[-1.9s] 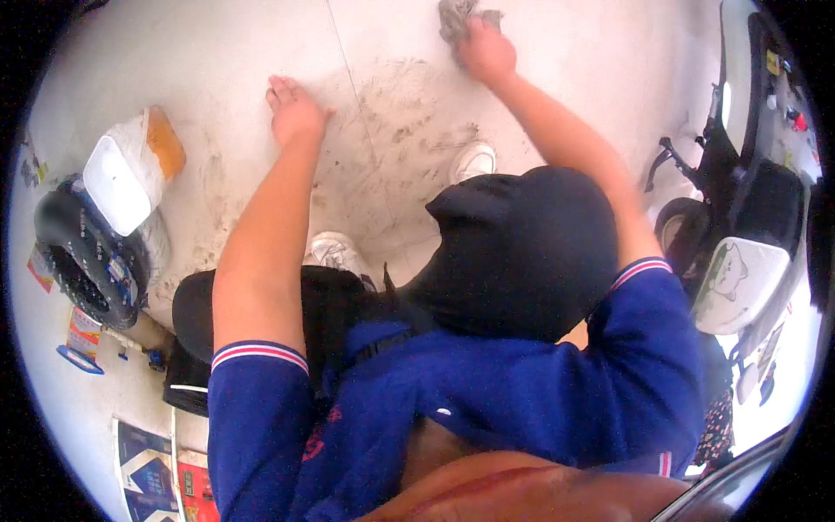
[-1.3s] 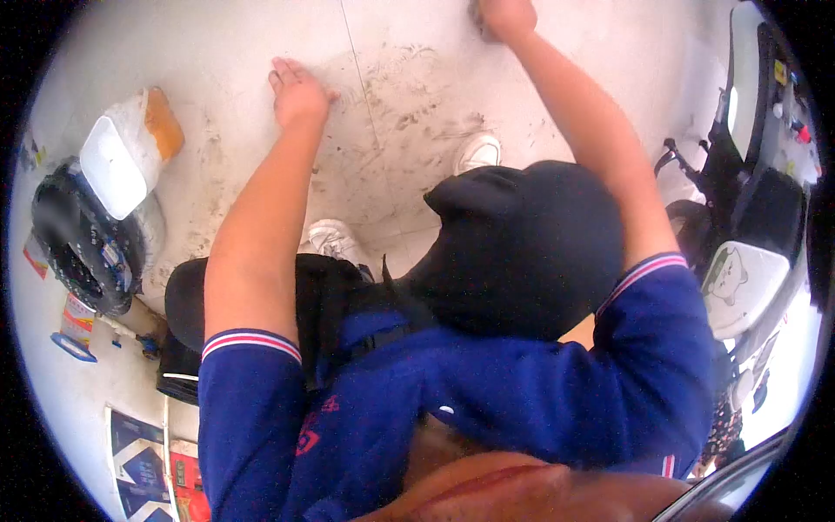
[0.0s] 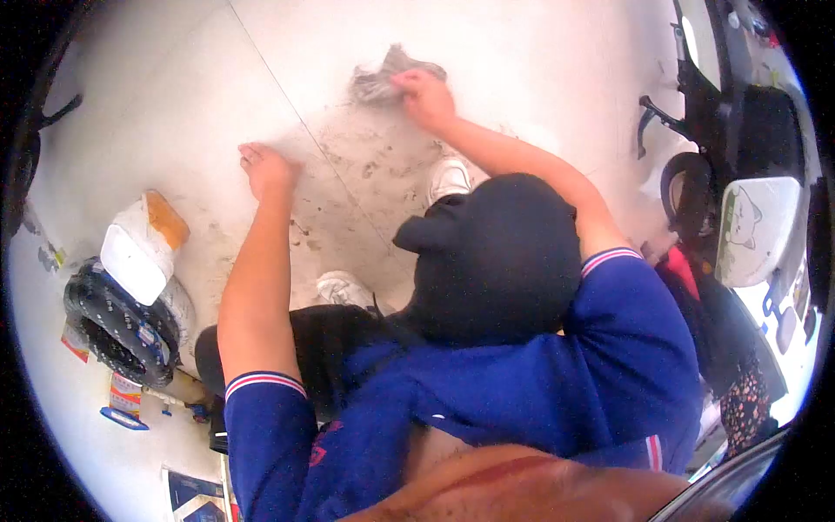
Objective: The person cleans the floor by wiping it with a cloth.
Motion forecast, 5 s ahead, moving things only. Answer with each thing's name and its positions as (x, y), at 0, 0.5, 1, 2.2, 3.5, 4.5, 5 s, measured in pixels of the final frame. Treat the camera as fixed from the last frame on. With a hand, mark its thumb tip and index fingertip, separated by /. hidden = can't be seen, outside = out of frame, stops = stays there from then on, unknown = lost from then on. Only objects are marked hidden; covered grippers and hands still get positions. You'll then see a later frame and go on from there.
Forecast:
gray cleaning cloth: (391, 78) (581, 64) outside hidden hidden (532, 87) (310, 166)
left hand: (293, 163)/(251, 144) (286, 98)/(230, 77) (284, 99)/(230, 76) (280, 100)/(225, 77) (278, 101)/(222, 79) (133, 246)/(109, 256) (143, 232)/(118, 239)
right hand: (416, 93)/(401, 76) (572, 59)/(584, 64) outside outside (213, 27)/(199, 27) (530, 75)/(539, 77) (342, 159)/(325, 146)

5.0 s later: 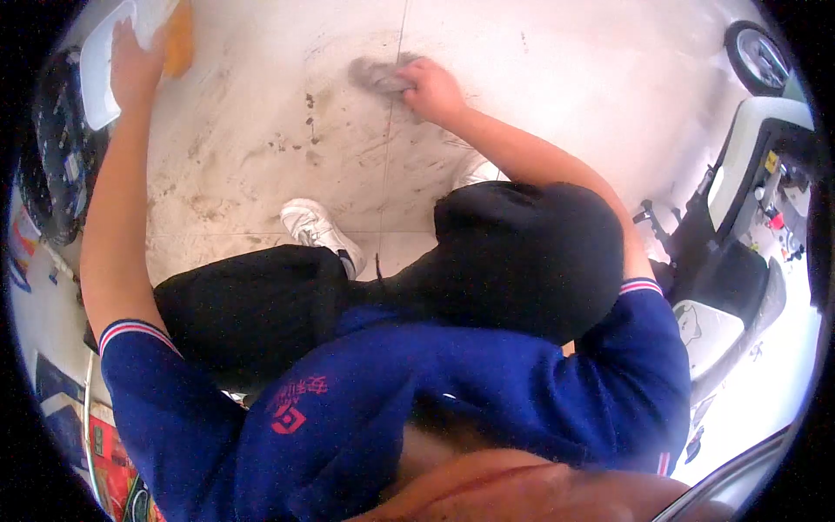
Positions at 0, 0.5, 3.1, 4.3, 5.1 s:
gray cleaning cloth: (382, 74) (575, 39) outside (303, 30) outside
left hand: (160, 22)/(127, 14) (157, 27)/(126, 18) (128, 47)/(106, 43) (134, 40)/(116, 38) (140, 32)/(124, 25)
right hand: (420, 88)/(411, 67) (572, 38)/(578, 37) outside (322, 56)/(313, 39) outside

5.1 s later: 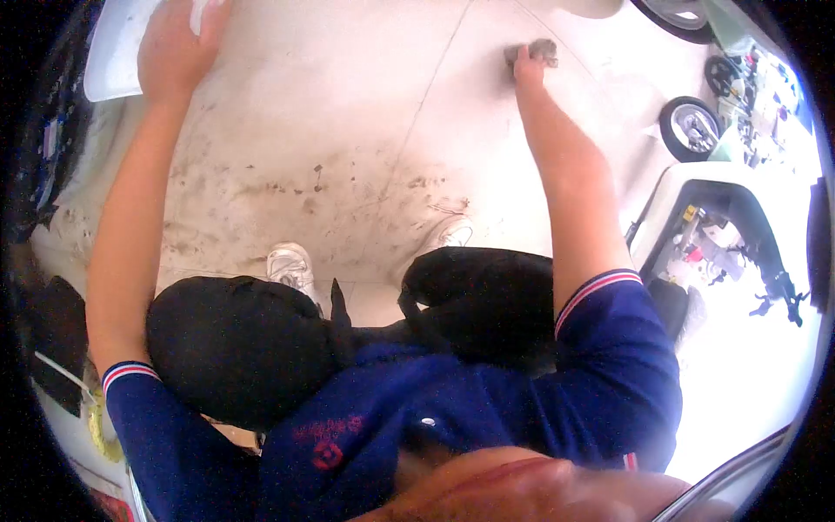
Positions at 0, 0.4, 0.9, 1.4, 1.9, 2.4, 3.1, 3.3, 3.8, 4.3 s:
gray cleaning cloth: (532, 55) (298, 31) (276, 59) (271, 25) (210, 92) (447, 108) (334, 164) (387, 180) (491, 218) (472, 224)
left hand: (214, 0)/outside (208, 6)/outside (205, 6)/outside (183, 1)/outside outside outside (210, 4)/outside (209, 4)/outside (207, 3)/outside (218, 5)/outside
right hand: (514, 47)/(533, 51) (298, 28)/(304, 4) (293, 56)/(291, 42) (272, 17)/outside (216, 110)/(210, 102) (450, 122)/(448, 97) (319, 202)/(317, 194) (314, 188)/(310, 185) (500, 224)/(500, 211) (467, 220)/(471, 221)

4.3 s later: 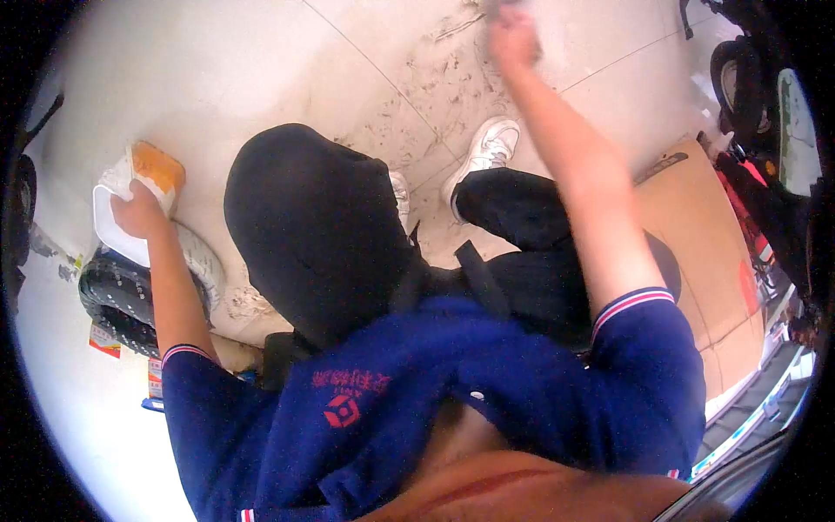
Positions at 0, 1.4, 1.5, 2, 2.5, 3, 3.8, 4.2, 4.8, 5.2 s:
gray cleaning cloth: (506, 16) (323, 23) (297, 73) (597, 59) (533, 79) (397, 84) (329, 29) (293, 5) (587, 31) outside
right hand: (493, 16)/(505, 13) (347, 45)/(347, 41) (327, 88)/(322, 84) (599, 60)/(609, 53) (515, 83)/(519, 76) (422, 70)/(417, 60) outside (315, 6)/outside (586, 38)/(591, 39) outside

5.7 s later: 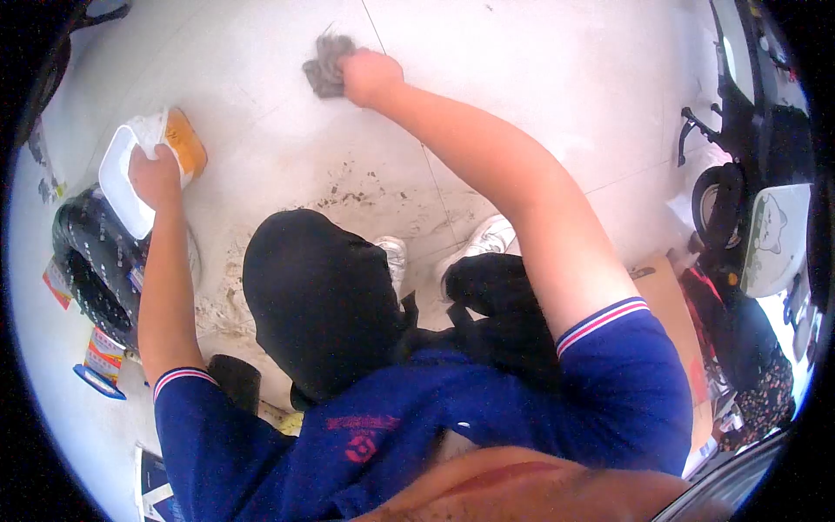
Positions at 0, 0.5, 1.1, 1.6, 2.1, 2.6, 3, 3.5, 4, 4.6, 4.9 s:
gray cleaning cloth: (330, 65) (502, 33) (497, 13) (497, 19) (499, 19) (478, 41) (592, 84) (500, 52) (364, 37) (355, 174) (423, 237)
right hand: (353, 76)/(350, 65) (482, 53)/(491, 30) (491, 22)/(494, 8) (488, 39)/(487, 22) (490, 38)/(492, 28) (472, 61)/(468, 50) (592, 104)/(599, 100) outside (378, 34)/(380, 16) (365, 174)/(363, 165) (574, 220)/(574, 209)

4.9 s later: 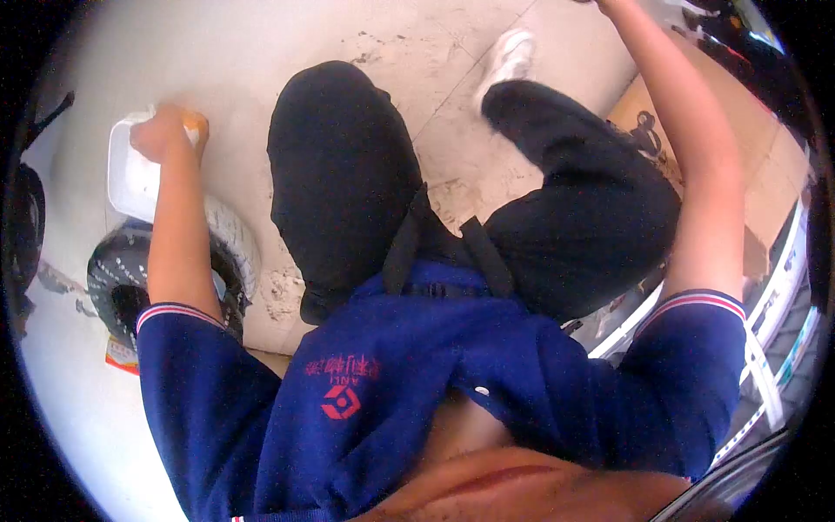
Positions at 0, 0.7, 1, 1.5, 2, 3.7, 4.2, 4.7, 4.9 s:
gray cleaning cloth: (443, 66) (555, 131) (551, 59) (420, 54) (553, 28) hidden (370, 99) (503, 32) (411, 98)
left hand: (164, 106)/(150, 128) (147, 129)/(134, 138) (155, 120)/(143, 134) (158, 116)/(145, 137) (159, 111)/(143, 136) unknown
right hand: outside (553, 134)/(555, 136) (548, 59)/(556, 58) (444, 54)/(439, 36) (541, 21)/(546, 18) unknown

